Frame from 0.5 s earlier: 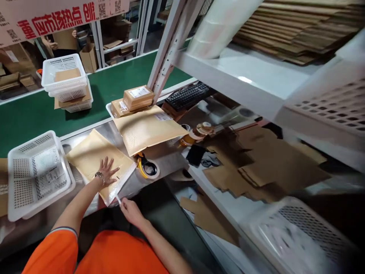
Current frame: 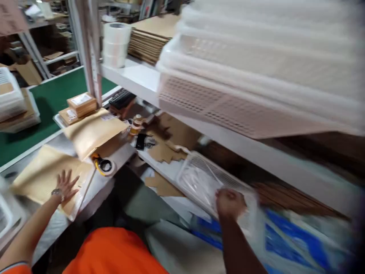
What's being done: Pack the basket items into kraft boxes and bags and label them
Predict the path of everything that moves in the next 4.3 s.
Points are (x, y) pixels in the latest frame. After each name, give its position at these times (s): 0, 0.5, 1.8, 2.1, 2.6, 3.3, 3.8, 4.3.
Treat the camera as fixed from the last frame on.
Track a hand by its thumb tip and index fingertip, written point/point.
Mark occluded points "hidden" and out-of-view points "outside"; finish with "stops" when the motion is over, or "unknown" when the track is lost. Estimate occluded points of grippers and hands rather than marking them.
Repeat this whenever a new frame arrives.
kraft padded mailer: (51, 179) (68, 187) (67, 180) (72, 177) (68, 181) (59, 183) (51, 188) (51, 188)
white shipping label: outside outside outside outside outside outside (57, 227) (71, 204)
left hand: (76, 189)/(78, 178) (77, 194)/(75, 179) (84, 200)/(87, 188) (84, 225)/(85, 207) (39, 208)/(45, 200) (1, 210)/(2, 209) (59, 219)/(57, 202) (82, 207)/(83, 209)

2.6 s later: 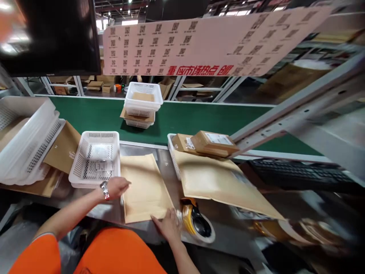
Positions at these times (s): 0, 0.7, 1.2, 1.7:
white shipping label: (103, 166) (109, 160) (148, 226) (161, 220)
left hand: (126, 188)/(130, 186) (106, 163)/(105, 162) (142, 217)/(144, 201) (167, 235)/(162, 235)
right hand: (154, 214)/(165, 208) (158, 215)/(160, 211) (154, 226)/(154, 234) (180, 252)/(168, 243)

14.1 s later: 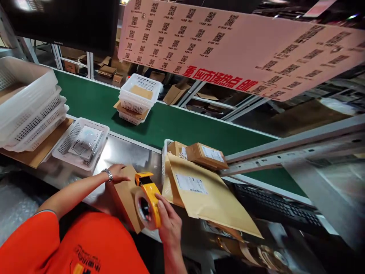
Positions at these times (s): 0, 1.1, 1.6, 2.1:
yellow tape dispenser: (148, 202) (145, 194) (146, 203) (175, 246)
left hand: (130, 180)/(127, 172) (124, 162)/(122, 168) (121, 169)/(114, 173) (127, 171)/(118, 179)
right hand: (161, 203)/(156, 197) (144, 203)/(146, 192) (146, 204)/(146, 196) (175, 254)/(171, 238)

